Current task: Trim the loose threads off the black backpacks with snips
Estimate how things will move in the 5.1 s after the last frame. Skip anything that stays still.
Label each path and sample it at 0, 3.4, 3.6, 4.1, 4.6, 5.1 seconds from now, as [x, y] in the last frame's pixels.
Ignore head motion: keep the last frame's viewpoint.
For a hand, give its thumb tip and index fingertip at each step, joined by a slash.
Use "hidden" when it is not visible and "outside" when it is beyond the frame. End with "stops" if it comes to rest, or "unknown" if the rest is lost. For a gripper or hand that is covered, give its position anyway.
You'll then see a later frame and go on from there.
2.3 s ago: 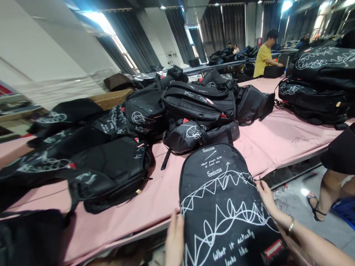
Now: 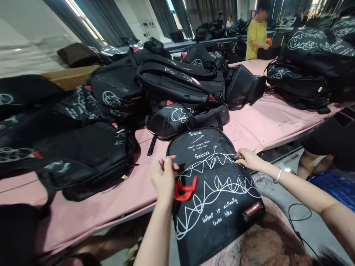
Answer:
black backpack with white "Success" print: [214, 192] [186, 196] [185, 192] [192, 191] stops
red-handled thread snips: [182, 189] hidden hidden [274, 204] [265, 196] [260, 191]
right hand: [236, 160]/[237, 159] [243, 170]/[242, 172] [242, 211]/[239, 204] [268, 194]/[261, 191] [256, 192]/[257, 190] [253, 188]/[253, 189]

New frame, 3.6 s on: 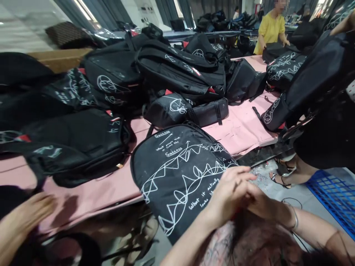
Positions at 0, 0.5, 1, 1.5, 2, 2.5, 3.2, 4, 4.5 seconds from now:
black backpack with white "Success" print: [183, 177] [188, 180] [187, 178] [188, 179] [190, 178] [190, 179] [188, 182] [185, 184] [179, 186]
red-handled thread snips: hidden [268, 195] [259, 188] [255, 183] [262, 187] [258, 187] [247, 187] [244, 181] [237, 186]
left hand: [240, 178]/[249, 177] [243, 170]/[244, 171] [240, 169]/[240, 171] [239, 168]/[239, 171] [238, 172]/[240, 167] [240, 171]/[241, 174] [219, 200]/[222, 191] [213, 204]/[217, 201] [212, 205]/[217, 204]
right hand: [238, 199]/[234, 193] [263, 186]/[256, 183] [251, 184]/[252, 182] [248, 181]/[249, 181] [256, 184]/[256, 183] [251, 185]/[249, 182] [243, 184]/[238, 180] [243, 184]/[238, 182] [238, 188]/[232, 187]

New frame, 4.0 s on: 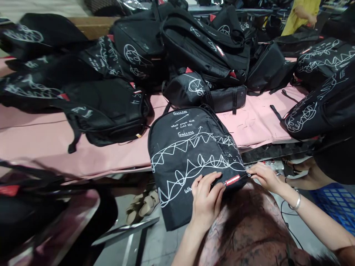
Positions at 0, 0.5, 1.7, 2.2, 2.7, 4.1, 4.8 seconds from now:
black backpack with white "Success" print: [195, 164] [190, 165] [185, 169] [183, 173] [190, 168] [184, 167] [196, 166]
red-handled thread snips: [252, 174] [245, 177] [237, 197] [262, 182] [258, 173] [246, 175] [244, 163]
left hand: [220, 189]/[225, 188] [219, 190]/[224, 190] [220, 193]/[224, 195] [230, 219]/[238, 212] [210, 207]/[213, 203] [194, 211]/[197, 208] [188, 218]/[172, 193]
right hand: [252, 177]/[246, 174] [247, 180]/[240, 177] [238, 201]/[234, 195] [249, 181]/[248, 176] [251, 173]/[249, 173] [235, 178]/[235, 177] [241, 162]/[241, 166]

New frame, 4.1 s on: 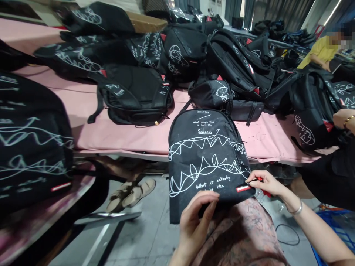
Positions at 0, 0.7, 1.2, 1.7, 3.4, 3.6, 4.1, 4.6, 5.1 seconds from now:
black backpack with white "Success" print: [209, 161] [210, 165] [246, 165] [249, 160] [251, 163] [250, 163] [248, 163] [247, 162] [247, 167]
red-handled thread snips: [260, 184] [253, 173] [248, 179] [242, 186] [234, 195] [234, 196] [235, 198] [232, 196] [250, 193]
left hand: [212, 205]/[217, 202] [194, 215]/[188, 184] [212, 210]/[205, 187] [202, 208]/[206, 208] unknown
right hand: [249, 185]/[247, 184] [251, 171]/[249, 176] [287, 164]/[281, 156] [220, 199]/[221, 203] [227, 175]/[235, 182] [228, 176]/[235, 183] [226, 179]/[236, 185] [222, 180]/[229, 187] [242, 171]/[239, 168]

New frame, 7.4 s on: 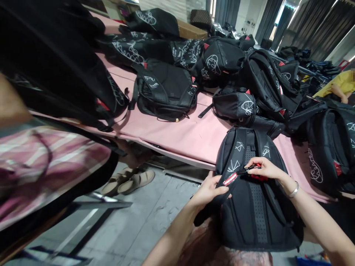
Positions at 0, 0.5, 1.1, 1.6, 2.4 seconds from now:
black backpack with white "Success" print: [257, 192] [252, 189] [249, 190] [247, 191] [249, 193]
red-handled thread snips: [255, 171] [249, 166] [245, 168] [239, 173] [248, 163]
left hand: [232, 189]/[234, 183] [228, 188]/[232, 181] [229, 188]/[232, 183] [232, 188]/[232, 184] [224, 175]/[228, 177]
right hand: [249, 172]/[247, 170] [245, 171]/[243, 169] [240, 175]/[238, 172] [234, 179]/[233, 176] [245, 165]/[241, 162]

